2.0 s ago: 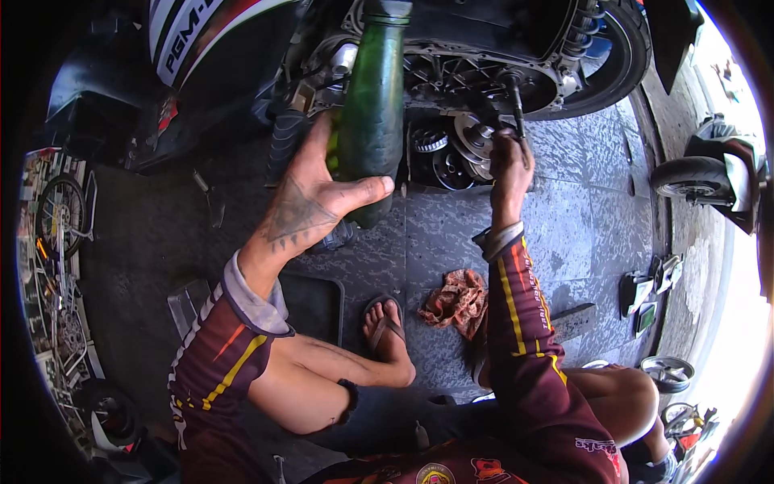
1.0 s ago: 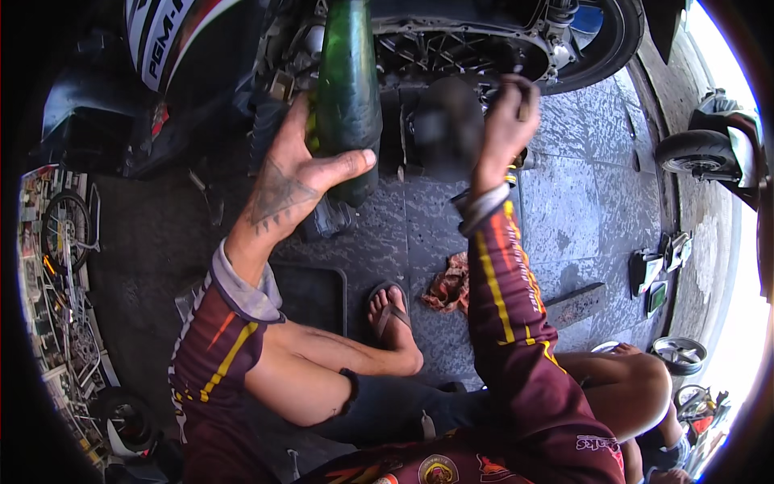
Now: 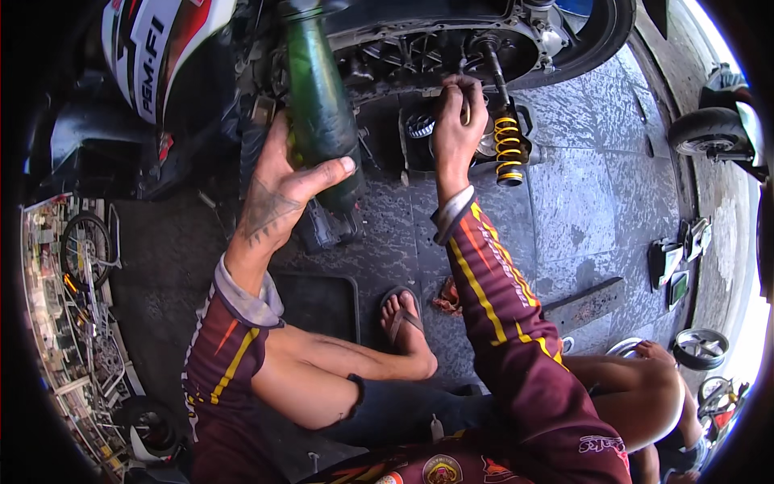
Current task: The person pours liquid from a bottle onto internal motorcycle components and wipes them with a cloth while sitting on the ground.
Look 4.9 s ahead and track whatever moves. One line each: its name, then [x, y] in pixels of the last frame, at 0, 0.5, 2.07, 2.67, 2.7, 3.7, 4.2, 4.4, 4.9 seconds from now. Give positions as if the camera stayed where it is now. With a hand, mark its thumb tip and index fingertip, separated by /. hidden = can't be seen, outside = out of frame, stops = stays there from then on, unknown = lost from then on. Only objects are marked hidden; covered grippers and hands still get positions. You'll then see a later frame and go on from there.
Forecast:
green plastic bottle: [322, 106] [315, 116] [288, 122] [276, 139] [279, 139] [378, 190] [438, 164] [470, 164] [537, 150]
small cleaning brush: [464, 102] [477, 108] [373, 110] [318, 108] [316, 107] [452, 167] hidden hidden hidden
left hand: [347, 164]/[325, 111] [347, 165]/[327, 113] [332, 189]/[317, 132] [329, 206]/[309, 130] [328, 207]/[308, 131] [403, 234]/[384, 189] [440, 145]/[454, 154] [470, 132]/[479, 138] [484, 270]/[450, 239]
right hand: [454, 75]/[445, 73] [461, 74]/[450, 75] [360, 92]/[356, 89] [307, 100]/[299, 101] [306, 99]/[300, 99] [445, 167]/[449, 155] [490, 189]/[537, 157] [460, 194]/[490, 132] [497, 156]/[549, 119]

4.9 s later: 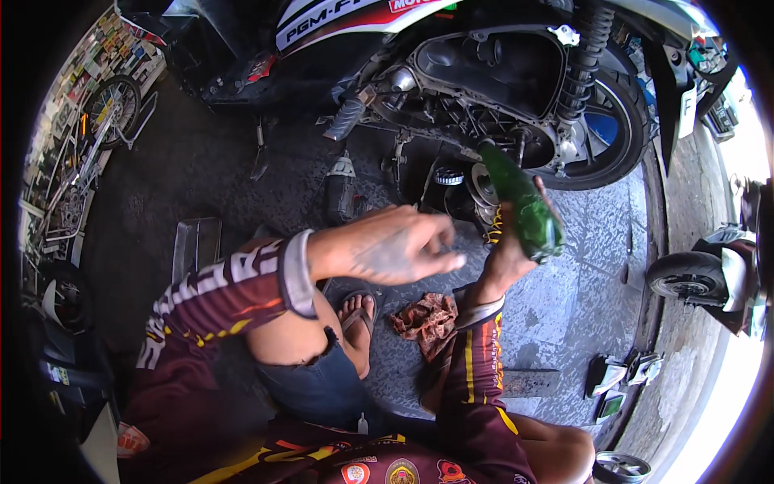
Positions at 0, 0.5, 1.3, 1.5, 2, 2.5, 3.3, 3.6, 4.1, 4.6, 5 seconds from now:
green plastic bottle: [525, 206] [514, 172] [506, 153] [496, 150] [485, 152] [478, 152] [497, 161] [500, 166] [507, 165] [512, 163] [516, 165]
left hand: [462, 259]/[443, 241] [419, 310]/[417, 284] [413, 312]/[423, 280] [411, 313]/[421, 279] [414, 312]/[422, 277] [413, 312]/[422, 279] [409, 310]/[420, 281] [374, 320]/[415, 276] [366, 321]/[410, 277] [366, 321]/[409, 276] [373, 322]/[410, 277]
right hand: [498, 199]/[541, 190] [498, 169]/[527, 157] [499, 149]/[521, 141] [487, 148]/[511, 140] [482, 147]/[494, 137] [475, 148]/[490, 138] [491, 160]/[511, 147] [492, 163]/[515, 152] [497, 163]/[517, 155] [504, 159]/[525, 151] [508, 161]/[532, 156]

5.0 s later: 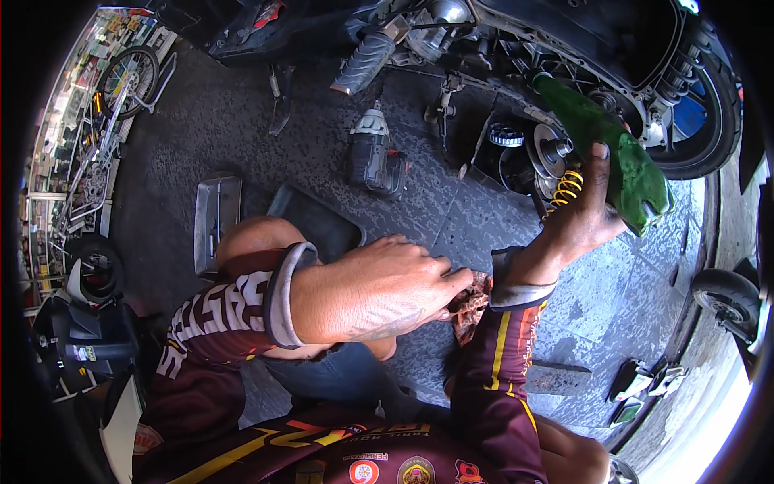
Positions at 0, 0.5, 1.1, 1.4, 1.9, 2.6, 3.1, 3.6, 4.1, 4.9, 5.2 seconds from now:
green plastic bottle: [605, 148] [601, 151] [600, 160] [605, 167] [597, 157] [603, 172] [602, 173] [595, 166] [575, 138] stops
left hand: [400, 325]/[451, 276] [404, 323]/[448, 276] [397, 323]/[450, 275] [388, 324]/[450, 274] [461, 208]/[471, 171] [481, 121]/[482, 75] [497, 126]/[498, 85] [443, 90]/[422, 56] [441, 90]/[423, 55] [448, 84]/[437, 49] [445, 85]/[428, 55]
right hand: [597, 142]/[624, 139] [590, 144]/[616, 139] [590, 157]/[619, 154] [595, 164]/[623, 161] [587, 152]/[617, 153] [596, 170]/[623, 173] [594, 170]/[623, 172] [580, 158]/[616, 158] [554, 126]/[585, 119] [559, 133]/[594, 126] [559, 131]/[592, 121]

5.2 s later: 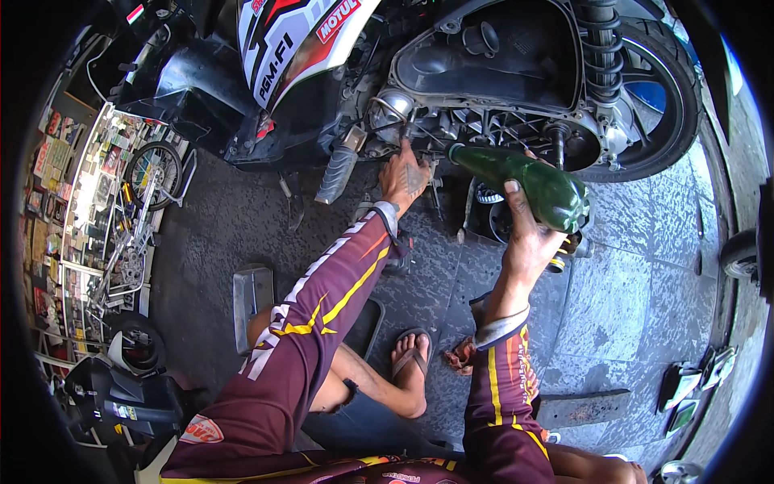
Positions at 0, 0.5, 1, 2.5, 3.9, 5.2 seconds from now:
green plastic bottle: [527, 184] [547, 190] [569, 210] [617, 238] [640, 257] [638, 264]
left hand: [424, 162]/[405, 138] [459, 179]/[446, 141] [472, 183]/[461, 136] [416, 287]/[423, 246] [417, 287]/[428, 242] [417, 288]/[430, 243]
right hand: [505, 184]/[537, 161] [538, 190]/[563, 172] [558, 207]/[587, 194] [615, 233]/[638, 225] [647, 258]/[668, 256] [643, 263]/[662, 258]

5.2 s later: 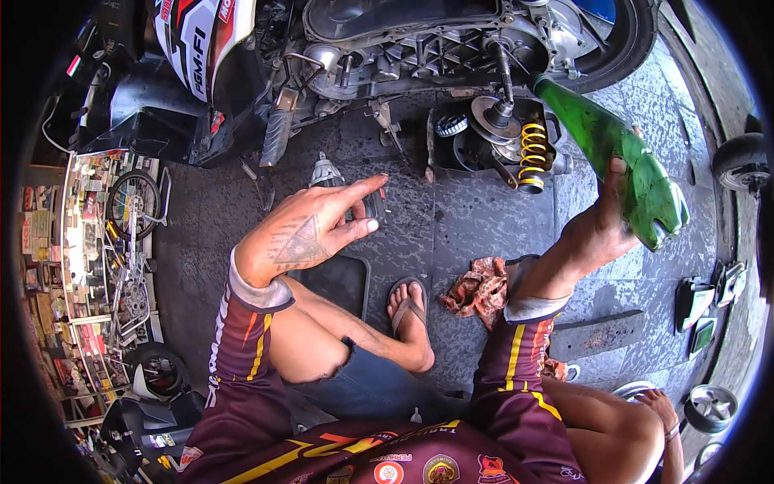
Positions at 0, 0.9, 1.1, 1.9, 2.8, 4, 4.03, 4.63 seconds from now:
green plastic bottle: [613, 157] [588, 156] [524, 153] [444, 149] [468, 160] [408, 162] stops
left hand: [375, 228]/[381, 181] [520, 171]/[525, 80] [526, 171]/[524, 69] [454, 166]/[474, 136] [474, 179]/[503, 153] [422, 162]/[438, 113] [424, 164]/[442, 114] [415, 159]/[428, 112]
right hand: [618, 154]/[641, 149] [567, 142]/[607, 141] [464, 161]/[551, 118] [474, 247]/[506, 222] [489, 251]/[522, 237] [483, 230]/[518, 200] [483, 229]/[518, 199] [520, 232]/[555, 207]

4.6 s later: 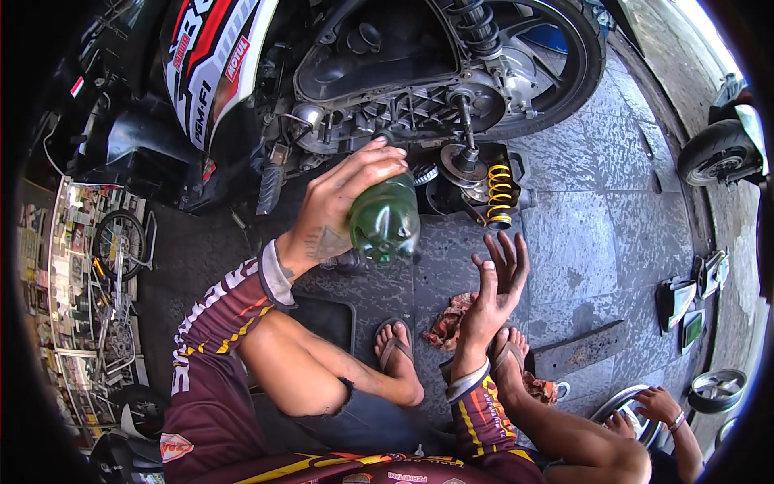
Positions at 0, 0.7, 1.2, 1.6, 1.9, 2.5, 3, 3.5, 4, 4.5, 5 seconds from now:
green plastic bottle: [385, 208] [392, 210] [400, 207] [370, 198] [367, 193] [366, 201] [376, 207] [374, 213] [393, 210] [446, 172] [433, 150]
left hand: [392, 206]/[401, 166] [402, 214]/[415, 175] [408, 210]/[419, 167] [377, 200]/[386, 161] [373, 191]/[380, 154] [370, 198]/[379, 163] [380, 209]/[391, 173] [375, 216]/[387, 178] [388, 215]/[396, 173] [405, 245]/[420, 174] [400, 358]/[426, 312]

